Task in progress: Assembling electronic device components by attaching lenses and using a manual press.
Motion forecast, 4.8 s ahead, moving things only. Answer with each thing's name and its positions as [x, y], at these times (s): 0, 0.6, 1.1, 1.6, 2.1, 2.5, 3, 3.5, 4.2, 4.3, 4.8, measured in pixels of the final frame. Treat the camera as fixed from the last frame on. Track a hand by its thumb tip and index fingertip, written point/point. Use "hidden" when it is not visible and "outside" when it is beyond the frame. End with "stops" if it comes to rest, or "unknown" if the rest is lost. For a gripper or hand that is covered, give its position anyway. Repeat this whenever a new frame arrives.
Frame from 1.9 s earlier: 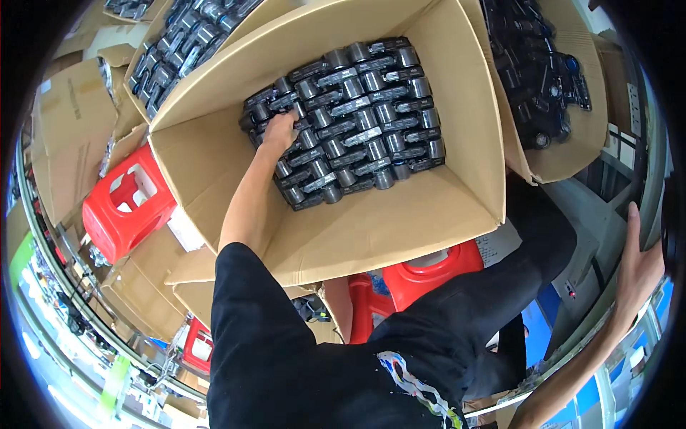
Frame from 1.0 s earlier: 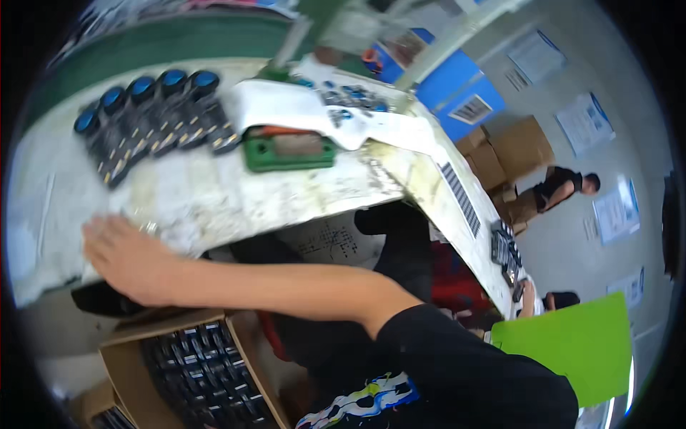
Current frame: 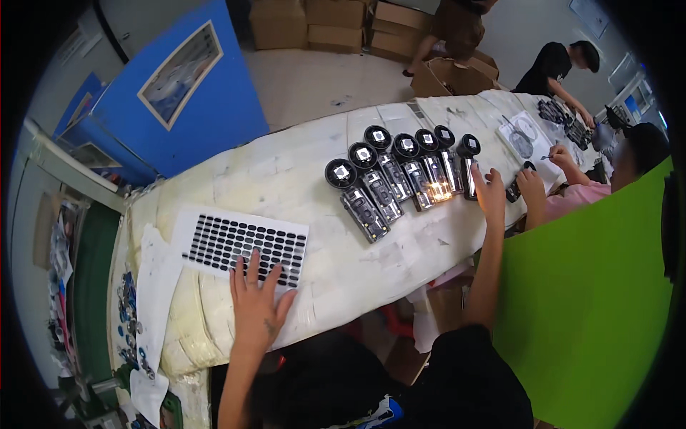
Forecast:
white sheet of black oval stickers: [242, 247] [208, 199] stops
row of black handheld fans: [405, 180] [404, 175] [378, 193] [300, 227] [251, 257] [242, 262] stops
left hand: [291, 294]/[277, 269] [430, 235]/[434, 196] [409, 244]/[412, 211] [325, 289]/[327, 256] [266, 303]/[269, 283] [267, 311]/[259, 288] [212, 336]/[198, 322] [146, 325]/[137, 320] [140, 286]/[129, 276] [139, 282]/[128, 276] [136, 276]/[128, 277]
right hand: [472, 167]/[489, 171] [453, 157]/[459, 165] [435, 168]/[444, 169] [367, 198]/[388, 190] [311, 222]/[333, 209] [304, 277]/[285, 264] [313, 266]/[296, 256] [315, 253]/[302, 246] [305, 265]/[285, 256] stops

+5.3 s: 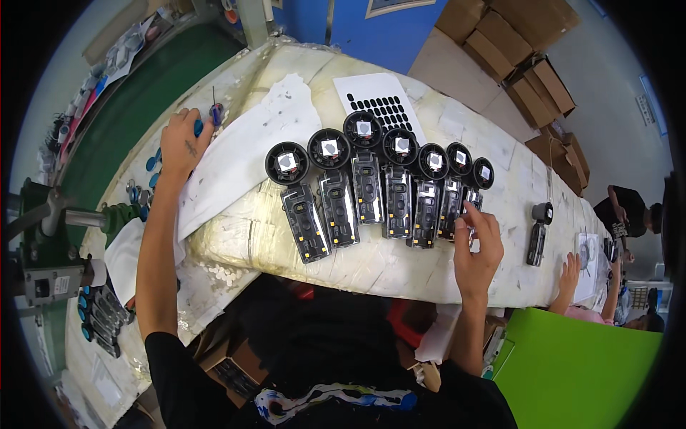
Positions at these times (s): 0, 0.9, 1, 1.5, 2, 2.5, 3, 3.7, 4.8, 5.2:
handful of blue and silver lens caps: [197, 127] [187, 197] [203, 220] [204, 245] [341, 310] [387, 312] [391, 304] [385, 256] stops
round blue lens cap: hidden hidden hidden [459, 199] [486, 232] [491, 174] [486, 171] stops
round blue lens cap: hidden hidden hidden hidden hidden hidden hidden hidden [409, 239] [480, 165]
left hand: [209, 120]/[196, 120] [160, 145]/[164, 176] [163, 167]/[176, 201] [175, 209]/[186, 233] [330, 261]/[321, 275] [397, 279]/[376, 290] [402, 272]/[380, 283] [385, 196]/[369, 226] [376, 209]/[365, 239] [382, 209]/[368, 235]
right hand: [461, 224]/[467, 205] [276, 232]/[271, 202] [241, 246]/[232, 216] [456, 211]/[461, 200] [482, 244]/[486, 234] [489, 184]/[492, 175] [485, 184]/[486, 175] [432, 268]/[438, 243] [400, 260]/[413, 244] [478, 178]/[485, 161]

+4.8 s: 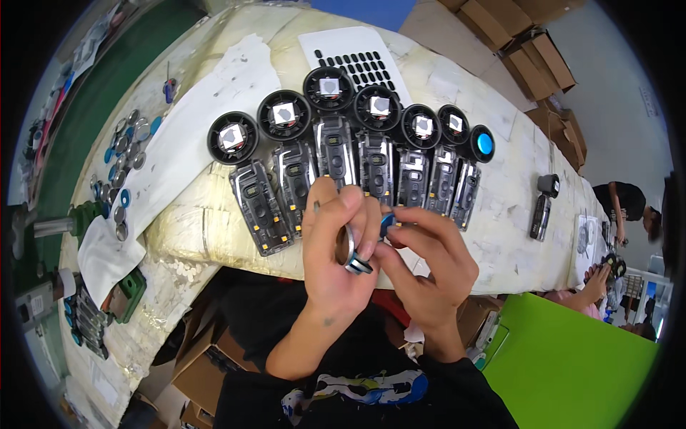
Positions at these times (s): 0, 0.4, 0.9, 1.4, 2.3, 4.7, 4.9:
handful of blue and silver lens caps: [352, 255] [356, 253] [375, 261] [373, 254] [392, 243] [375, 287] [372, 288]
round blue lens cap: [387, 224] [477, 132] [454, 123] stops
left hand: [342, 189]/[329, 226] [350, 188]/[334, 221] [368, 198]/[361, 231] [355, 188]/[361, 221] [366, 182]/[392, 216] [349, 214]/[407, 227] [370, 223]/[404, 217]
right hand: [377, 248]/[393, 229] [474, 148]/[483, 128] [460, 136]/[460, 122] [463, 163]/[457, 134] [399, 255]/[408, 213] [394, 249]/[388, 229] [403, 231]/[403, 218]

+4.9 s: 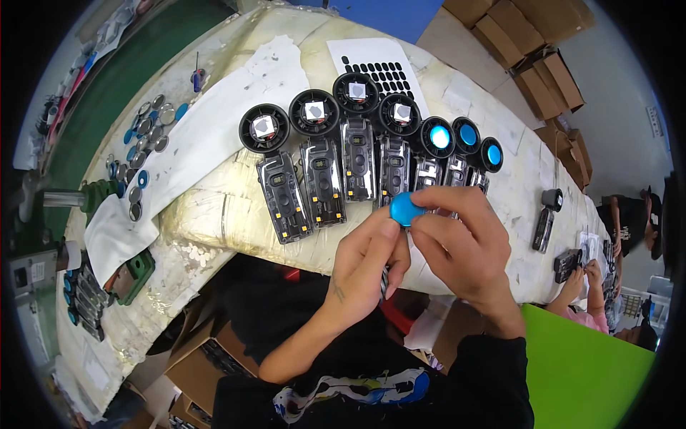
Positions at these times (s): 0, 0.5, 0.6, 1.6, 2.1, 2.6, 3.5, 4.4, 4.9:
handful of blue and silver lens caps: [384, 281] hidden hidden hidden hidden [337, 276] [326, 257] [305, 282] [303, 282]
round blue lens cap: [405, 209] [422, 154] [414, 112] [407, 114] [387, 116] [390, 123] [397, 119] stops
round blue lens cap: hidden hidden hidden hidden hidden hidden [333, 227] [413, 106] [363, 90]
left hand: [387, 219]/[417, 217] [391, 230]/[400, 201] [399, 242]/[408, 208] [388, 249]/[399, 215] [359, 234]/[376, 207] [329, 211]/[370, 196] [295, 195]/[328, 203] [285, 222]/[312, 226] [291, 221]/[308, 217]
right hand: [416, 229]/[418, 215] [427, 170]/[430, 147] [426, 130]/[427, 109] [417, 126]/[414, 108] [400, 134]/[399, 125] [409, 160]/[403, 127] [351, 241]/[341, 211] [421, 125]/[425, 102] [375, 103]/[374, 83]

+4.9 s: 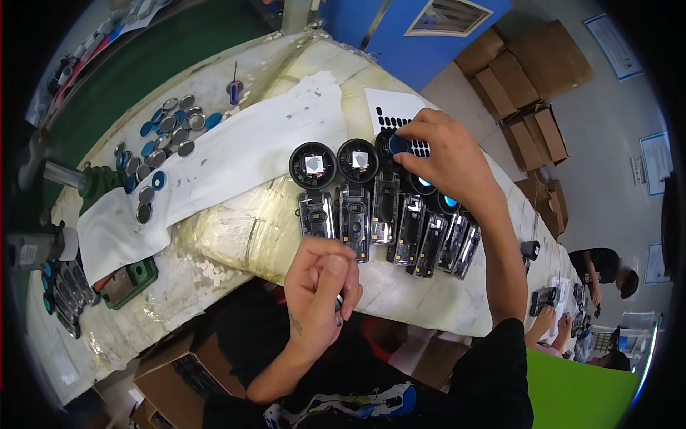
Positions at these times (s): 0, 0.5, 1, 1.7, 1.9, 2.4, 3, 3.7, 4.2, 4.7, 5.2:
handful of blue and silver lens caps: [339, 311] [330, 302] [329, 300] [324, 277] [329, 274] [342, 284] [313, 309] [298, 301] [296, 296] [293, 297] [300, 298]
round blue lens cap: hidden hidden hidden [335, 265] [345, 269] [355, 282] [362, 159] stops
left hand: [334, 256]/[347, 254] [326, 254]/[342, 254] [317, 238]/[340, 240] [290, 221]/[332, 224] [300, 221]/[345, 228] [317, 233]/[359, 247] [296, 258]/[328, 273] [279, 252]/[310, 265] [273, 245]/[304, 259] [263, 246]/[302, 242] [270, 257]/[304, 249]
right hand: [404, 157]/[404, 138] [403, 159]/[401, 139] [398, 159]/[397, 135] [354, 294]/[327, 290] [364, 288]/[328, 290] [369, 317]/[356, 295] [372, 168]/[374, 148] [370, 160]/[371, 145] [371, 162]/[372, 150] [323, 303]/[309, 287] [327, 305]/[300, 279]

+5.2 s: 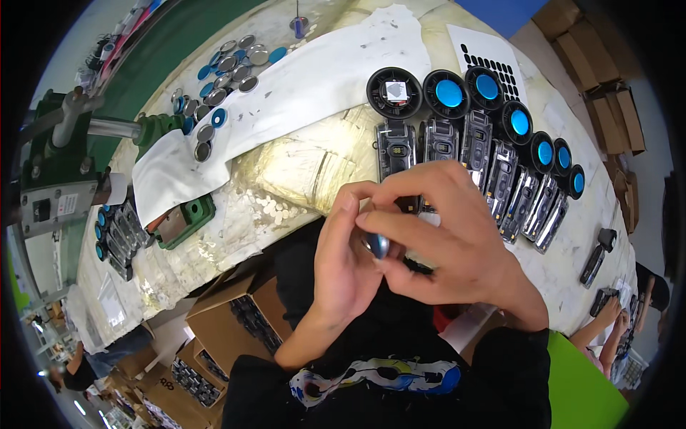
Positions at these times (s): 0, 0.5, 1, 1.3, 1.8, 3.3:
handful of blue and silver lens caps: [370, 245] [358, 225] [355, 219] [359, 217] [373, 216] [248, 101]
round blue lens cap: [378, 245] [387, 223] [404, 87] [402, 91] [396, 92] [390, 89]
left hand: [340, 194]/[380, 189] [378, 219]/[358, 192] [357, 202]/[353, 185] [366, 205]/[360, 185] [382, 203]/[380, 183] [258, 100]/[266, 88]
right hand: [398, 255]/[372, 220] [405, 241]/[393, 206] [416, 99]/[407, 70] [414, 102]/[402, 77] [409, 105]/[401, 84] [418, 139]/[401, 94]

